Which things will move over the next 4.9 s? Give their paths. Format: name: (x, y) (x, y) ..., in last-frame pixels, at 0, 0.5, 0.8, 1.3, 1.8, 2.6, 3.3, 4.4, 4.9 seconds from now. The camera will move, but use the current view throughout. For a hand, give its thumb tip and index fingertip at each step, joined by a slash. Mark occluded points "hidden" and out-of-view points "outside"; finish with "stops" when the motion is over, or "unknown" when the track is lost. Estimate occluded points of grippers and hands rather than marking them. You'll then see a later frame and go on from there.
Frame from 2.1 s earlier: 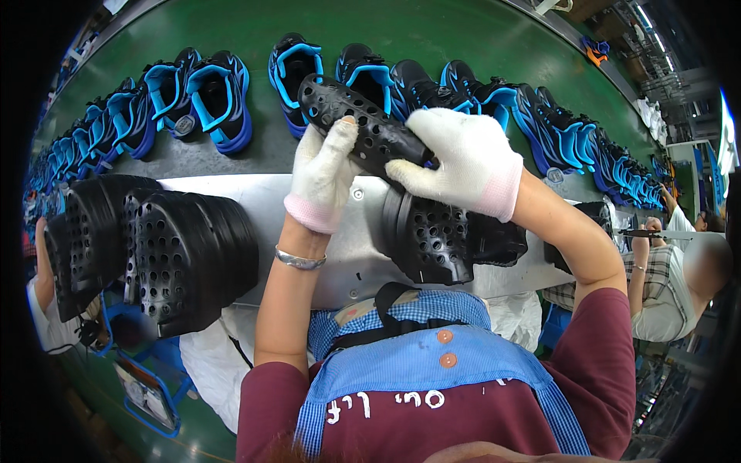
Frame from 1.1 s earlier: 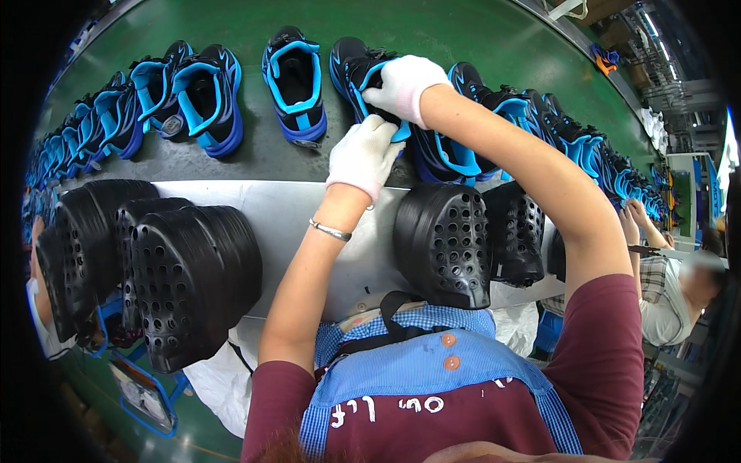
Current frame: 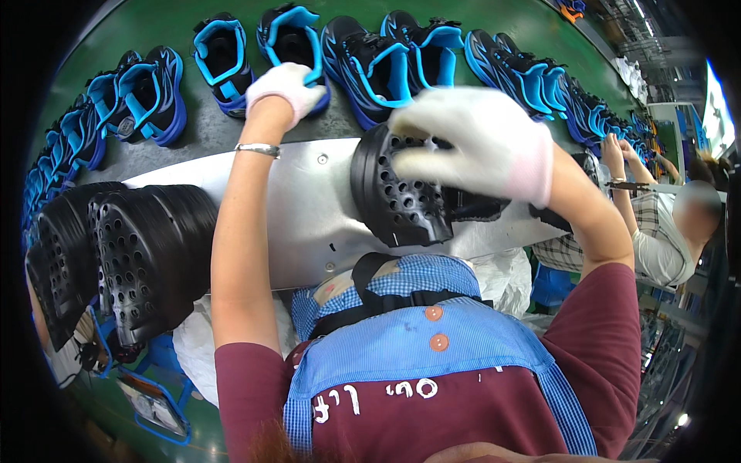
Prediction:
black perforated shoe insert: (411, 194) (412, 177) (415, 179) (395, 173) (371, 105) (406, 81) hidden hidden hidden
black perforated shoe insert: (477, 204) (477, 204) (477, 204) (477, 204) (477, 204) (477, 204) (477, 204) (477, 204) (523, 162)
black and blue sneaker: (293, 52) (307, 59) (278, 42) stops
black and blue sneaker: (365, 69) (365, 69) (365, 69) (365, 69) (365, 69) (383, 86) (349, 64) (346, 63) (317, 47)
left hand: (327, 90)/(309, 83) (321, 103)/(311, 78) (355, 123)/(347, 100) (400, 99)/(446, 92) (335, 37)/(366, 37) (377, 28)/(357, 22) (402, 124)/(388, 110) (376, 115)/(356, 116) (418, 96)/(405, 69)
right hand: (405, 167)/(410, 132) (458, 250)/(458, 194) (466, 245)/(476, 193) (499, 259)/(498, 172) (442, 157)/(446, 119) (431, 66)/(461, 69) (360, 75)/(375, 72) (470, 123)/(474, 110) (545, 215)/(553, 164)

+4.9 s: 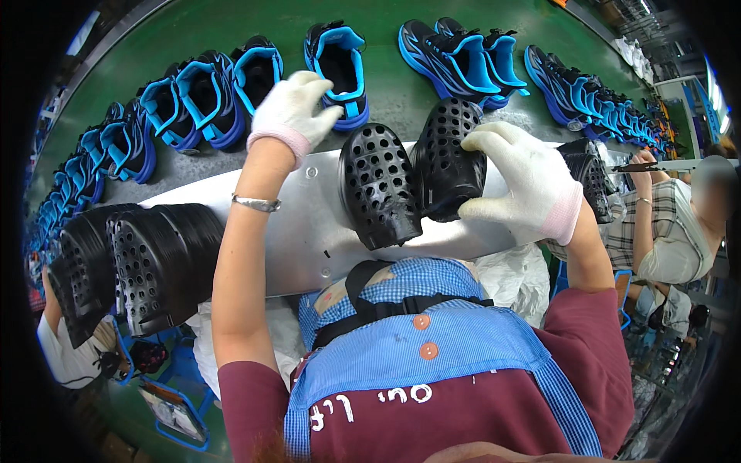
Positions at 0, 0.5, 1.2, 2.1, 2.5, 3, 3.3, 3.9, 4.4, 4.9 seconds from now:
black perforated shoe insert: (452, 153) (453, 151) (336, 124) (347, 83) (342, 57) hidden hidden hidden hidden hidden
black perforated shoe insert: (382, 185) (382, 185) (382, 185) (382, 185) (382, 185) (382, 185) (382, 185) (382, 185) (392, 163) (357, 140)
black and blue sneaker: (338, 72) (328, 54) (302, 42) (302, 42) (306, 60) (304, 59) (299, 60) (304, 59) (284, 64) (271, 54)
left hand: (337, 109)/(325, 87) (339, 84)/(330, 78) (271, 90)/(347, 70) (338, 109)/(322, 93) (346, 97)/(340, 89) (353, 104)/(337, 107) (349, 104)/(335, 108) (340, 97)/(327, 98) (301, 92)/(289, 71) (317, 49)/(340, 50)
right hand: (471, 206)/(475, 147) (466, 200)/(471, 137) (392, 199)/(347, 103) (367, 90)/(403, 85) (345, 45)/(386, 46) (330, 70)/(325, 66) (332, 67)/(325, 63) (314, 69)/(326, 62) (432, 213)/(424, 165) (441, 183)/(440, 128)

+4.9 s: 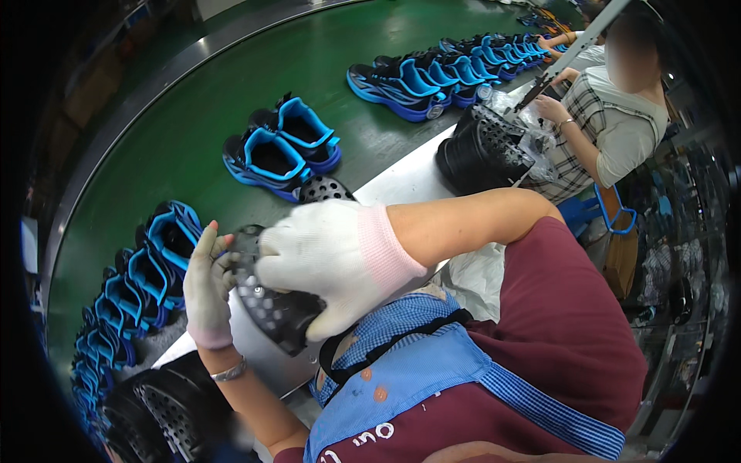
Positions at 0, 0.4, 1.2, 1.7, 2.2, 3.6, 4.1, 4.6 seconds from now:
black perforated shoe insert: (269, 292) (204, 262) (310, 175) hidden hidden hidden hidden hidden
black perforated shoe insert: (326, 192) (326, 192) (326, 192) (326, 192) (326, 192) (358, 227) (327, 232) (262, 196)
black and blue sneaker: (266, 162) (266, 162) (266, 162) (255, 184) (254, 185) (220, 215) (199, 228) (199, 228)
left hand: (195, 248)/(217, 225) (168, 250)/(178, 206) (293, 219)/(287, 191) (303, 214)/(301, 194) (320, 209)/(313, 208) (249, 242)/(231, 221) (254, 209)/(284, 186) (238, 195)/(239, 163)
right hand: (318, 320)/(294, 278) (257, 292)/(245, 237) (321, 170)/(340, 152) (276, 179)/(296, 163) (280, 181)/(277, 180) (388, 265)/(365, 207) (385, 288)/(336, 210) (307, 221)/(306, 177)

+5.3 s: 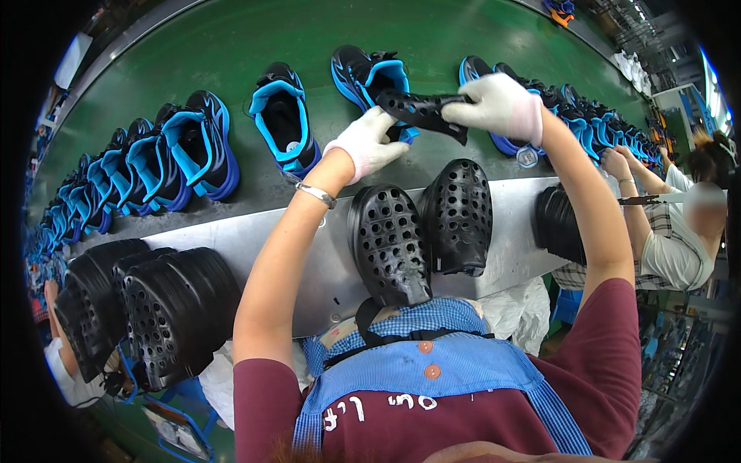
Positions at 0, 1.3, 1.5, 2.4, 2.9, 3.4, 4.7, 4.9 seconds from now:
black perforated shoe insert: (390, 243) (390, 243) (390, 243) (390, 243) (394, 241) (402, 240) (460, 125) (447, 124)
black and blue sneaker: (373, 87) (363, 90) (357, 81) (326, 108) stops
black and blue sneaker: (492, 98) (492, 98) (492, 98) (420, 96) (406, 107) (406, 107) (410, 90) (403, 90)
black and blue sneaker: (535, 103) (535, 103) (535, 103) (466, 111) (450, 100) stops
left hand: (409, 146)/(407, 120) (399, 141)/(382, 141) (387, 138)/(370, 133) (351, 156)/(329, 147) (342, 150)/(332, 118) (352, 158)/(337, 132) (403, 139)/(400, 116) (403, 138)/(399, 127)
right hand: (448, 111)/(471, 112) (375, 95)/(373, 93) (356, 92)/(366, 88) (446, 104)/(461, 113) (432, 282)/(421, 220) (439, 279)/(433, 236) (479, 137)/(491, 130) (464, 126)/(479, 124)

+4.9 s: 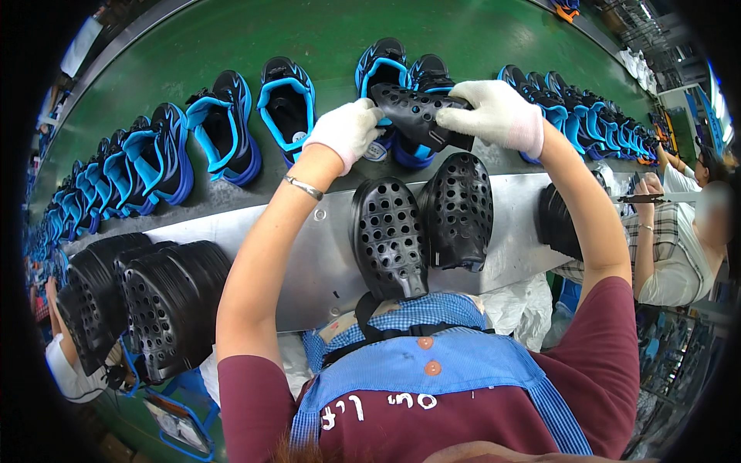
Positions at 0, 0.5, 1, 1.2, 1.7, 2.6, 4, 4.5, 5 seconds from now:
black perforated shoe insert: (461, 211) (461, 211) (461, 211) (461, 211) (461, 211) (477, 160) (432, 76) (475, 108) (443, 94)
black and blue sneaker: (380, 83) (369, 93) (367, 92) (368, 90) (360, 72) (353, 64) hidden (333, 99) (333, 99)
black and blue sneaker: (426, 79) (426, 79) (426, 79) (426, 79) (426, 79) (426, 79) (426, 79) (405, 101) (404, 85)
left hand: (381, 131)/(377, 121) (408, 145)/(397, 133) (406, 154)/(393, 144) (403, 148)/(386, 140) (388, 127)/(374, 117) (365, 105)/(365, 81) (424, 58)/(421, 49) (415, 143)/(413, 127) (434, 130)/(426, 121)
right hand: (435, 116)/(457, 115) (388, 104)/(409, 102) (405, 116)/(397, 108) (391, 93)/(387, 87) (378, 98)/(392, 94) (475, 218)/(482, 181) (450, 114)/(469, 95) (501, 119)/(505, 116) (449, 92)/(471, 91)

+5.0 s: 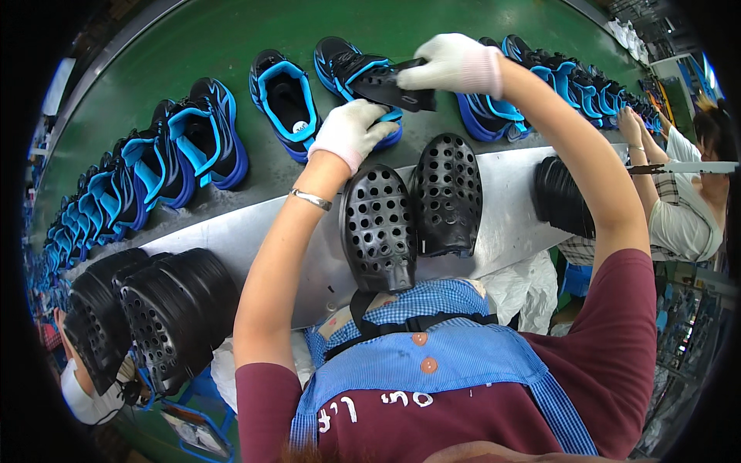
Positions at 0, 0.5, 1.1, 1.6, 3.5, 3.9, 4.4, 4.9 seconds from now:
black perforated shoe insert: (380, 227) (380, 227) (380, 227) (380, 227) (432, 237) (430, 242) (546, 226) (493, 205)
black and blue sneaker: (353, 83) (345, 84) (334, 76) (337, 97) (356, 145) stops
black and blue sneaker: (486, 110) (486, 110) (486, 110) (464, 92) outside outside outside hidden
black and blue sneaker: (521, 79) (521, 79) (521, 79) (506, 85) (499, 134) (499, 134) hidden hidden
left hand: (391, 127)/(383, 118) (392, 142)/(379, 132) (377, 131)/(359, 136) (367, 140)/(351, 129) (453, 291)/(458, 270) (453, 294)/(454, 267) (527, 304)/(541, 286) (491, 218)/(488, 81)
right hand: (398, 82)/(426, 77) (374, 99)/(372, 97) (345, 87)/(351, 84) (497, 96)/(520, 96) (491, 212)/(488, 206) (508, 210)/(504, 201) (576, 237)/(530, 203) (553, 177)/(518, 177)

